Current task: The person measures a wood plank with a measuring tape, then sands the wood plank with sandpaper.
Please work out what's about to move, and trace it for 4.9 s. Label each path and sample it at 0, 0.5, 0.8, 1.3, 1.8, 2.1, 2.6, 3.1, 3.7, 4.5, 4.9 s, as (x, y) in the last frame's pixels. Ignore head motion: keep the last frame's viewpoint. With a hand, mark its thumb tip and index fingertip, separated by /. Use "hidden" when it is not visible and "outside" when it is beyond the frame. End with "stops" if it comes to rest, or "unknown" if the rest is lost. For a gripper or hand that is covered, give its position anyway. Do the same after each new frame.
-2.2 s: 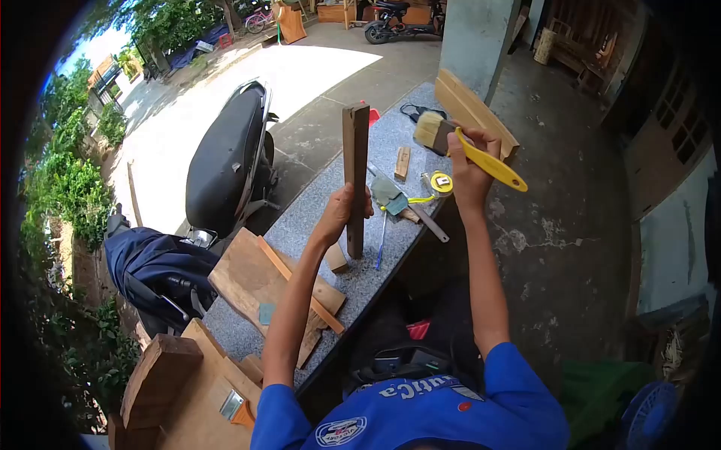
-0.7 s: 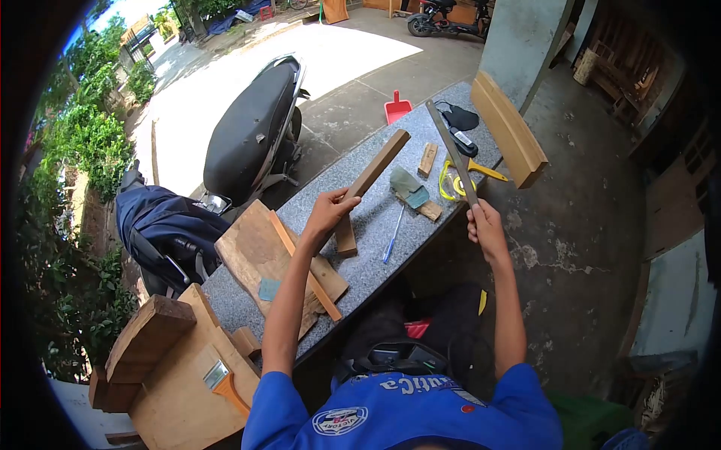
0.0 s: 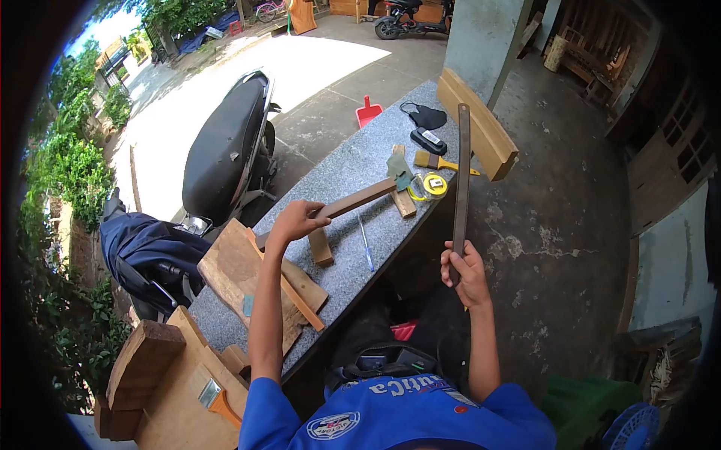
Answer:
dark wood plank: (329, 211) (346, 210) stops
metal saw blade: (462, 191) (415, 195) (389, 190) (392, 189) (355, 195) (345, 188) (346, 189) (349, 195) (355, 203) (342, 178) (347, 195)
left hand: (328, 221)/(324, 208) (349, 218)/(344, 206) (350, 221)/(343, 205) (351, 216)/(344, 209) (348, 211)/(341, 216) (352, 210)/(338, 216) (354, 209)/(338, 216) (353, 209)/(339, 216) (339, 221)/(333, 218) stops
right hand: (453, 252)/(448, 244) (422, 255)/(414, 258) (401, 254)/(396, 258) (401, 255)/(399, 258) (374, 238)/(378, 238) (364, 231)/(368, 230) (368, 237)/(371, 236) (370, 244)/(373, 239) (376, 256)/(379, 252) (358, 222)/(361, 217) (371, 244)/(374, 241)

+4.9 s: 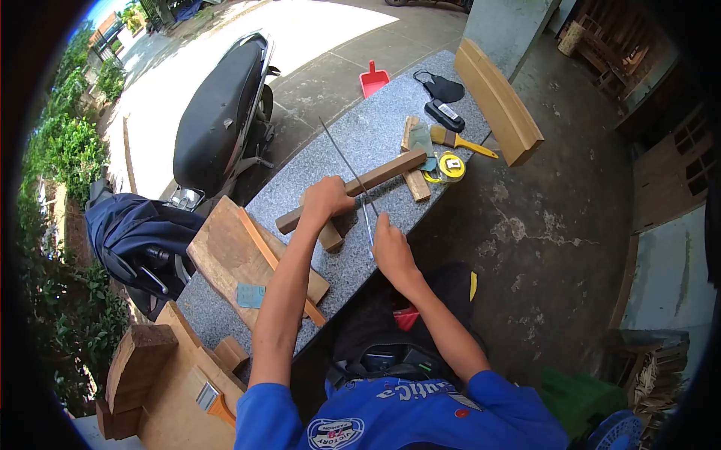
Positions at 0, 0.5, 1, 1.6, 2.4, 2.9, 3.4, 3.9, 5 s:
metal saw blade: (355, 175) (370, 200) (367, 196) (353, 172) (362, 192) (373, 205) (372, 207) (369, 205) (359, 175)
right hand: (379, 230)/(383, 227) (393, 257)/(397, 257) (394, 261)/(396, 256) (377, 223)/(382, 224) (385, 250)/(390, 252) (392, 280)/(399, 242) (395, 279)/(395, 243) (386, 274)/(388, 234) (377, 235)/(377, 192)

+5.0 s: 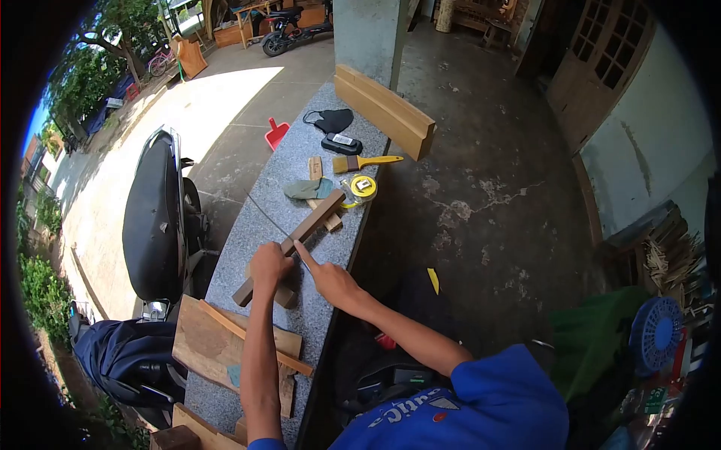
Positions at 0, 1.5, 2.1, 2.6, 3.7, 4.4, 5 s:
dark wood plank: (291, 244) (286, 243) stops
metal saw blade: (282, 232) (274, 218) (299, 242) (296, 239) (305, 253) (328, 273) (303, 245)
right hand: (320, 276)/(303, 239) (310, 261)/(294, 227) (346, 296)/(327, 261) (346, 294)/(327, 260) (354, 303)/(334, 268) (384, 323)/(367, 291) (341, 286)/(331, 256)

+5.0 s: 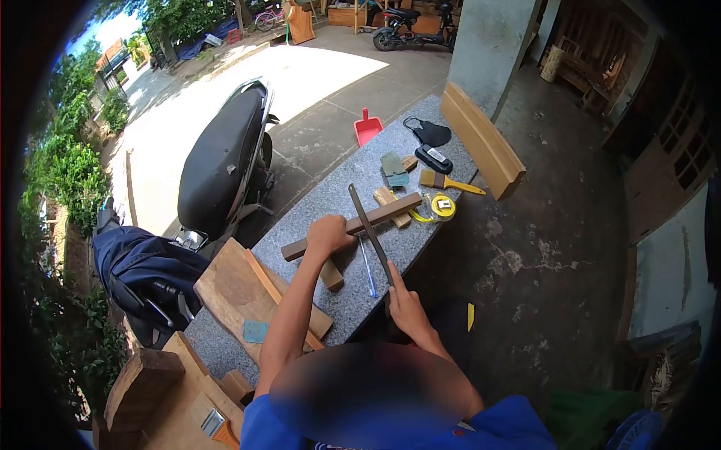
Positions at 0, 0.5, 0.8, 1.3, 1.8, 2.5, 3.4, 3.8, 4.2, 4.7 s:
metal saw blade: (373, 238) (374, 245) (372, 248) (367, 235) (358, 244) (345, 282) (347, 276) (350, 278) (353, 278) (373, 251)
left hand: (348, 237)/(341, 231) (360, 227)/(348, 226) (361, 220)/(345, 213) (365, 223)/(358, 188) (342, 204)/(343, 193) (290, 199)/(315, 215) (311, 178)/(325, 199) (315, 181)/(330, 197) (317, 181)/(346, 198) (328, 182)/(334, 176)
right hand: (392, 290)/(394, 259) (387, 295)/(390, 266) (387, 294)/(391, 266) (382, 303)/(379, 277) (379, 310)/(380, 279) (355, 350)/(345, 318) (368, 346)/(366, 313) (372, 343)/(372, 311) (368, 346)/(366, 330) (384, 300)/(388, 268)

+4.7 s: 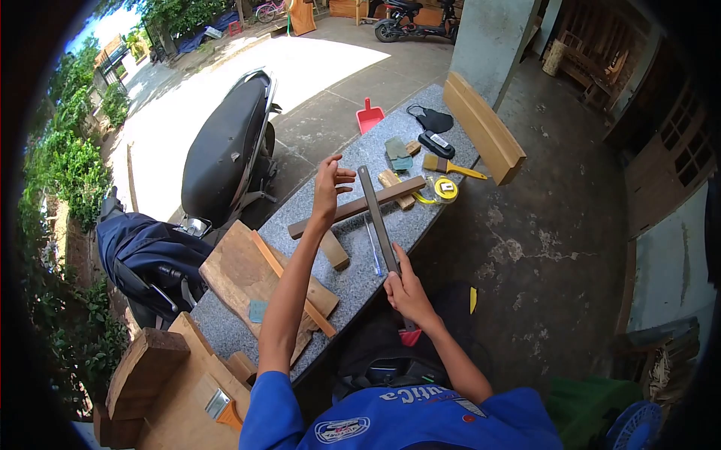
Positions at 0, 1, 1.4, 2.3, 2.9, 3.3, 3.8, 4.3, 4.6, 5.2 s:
metal saw blade: (380, 228) (379, 231) (365, 196) (372, 212) (369, 206) (368, 207) (356, 181) (355, 182) (374, 217) (368, 206)
left hand: (336, 161)/(341, 157) (350, 215)/(343, 209) (350, 213)/(342, 210) stops
right hand: (390, 276)/(394, 245) (401, 283)/(395, 244) (381, 243)/(376, 205) (394, 263)/(385, 224) (388, 256)/(384, 217) (386, 256)/(380, 218) (372, 219)/(364, 185) (374, 219)/(366, 184) (399, 271)/(391, 233) (392, 259)/(384, 220)

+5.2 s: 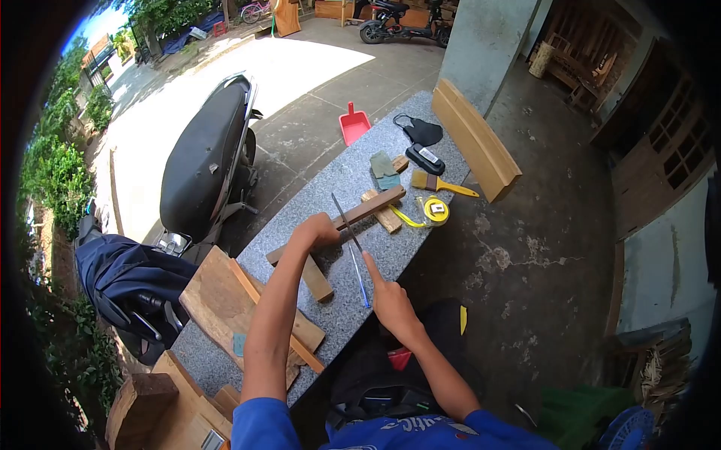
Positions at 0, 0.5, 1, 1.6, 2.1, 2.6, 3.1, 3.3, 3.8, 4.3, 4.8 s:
metal saw blade: (353, 235) (356, 243) (357, 243) (338, 207) (376, 277) (367, 251) (356, 239) (347, 216) (348, 220) (354, 234) (363, 253)
right hand: (380, 292)/(371, 251) (385, 301)/(376, 264) (384, 298)/(377, 262) (358, 250)/(348, 213) (410, 340)/(402, 298) (395, 307)/(387, 271) (379, 295)/(372, 254) (367, 268)/(361, 229) (369, 270)/(362, 233) (381, 292)/(373, 252) (386, 302)/(378, 262)

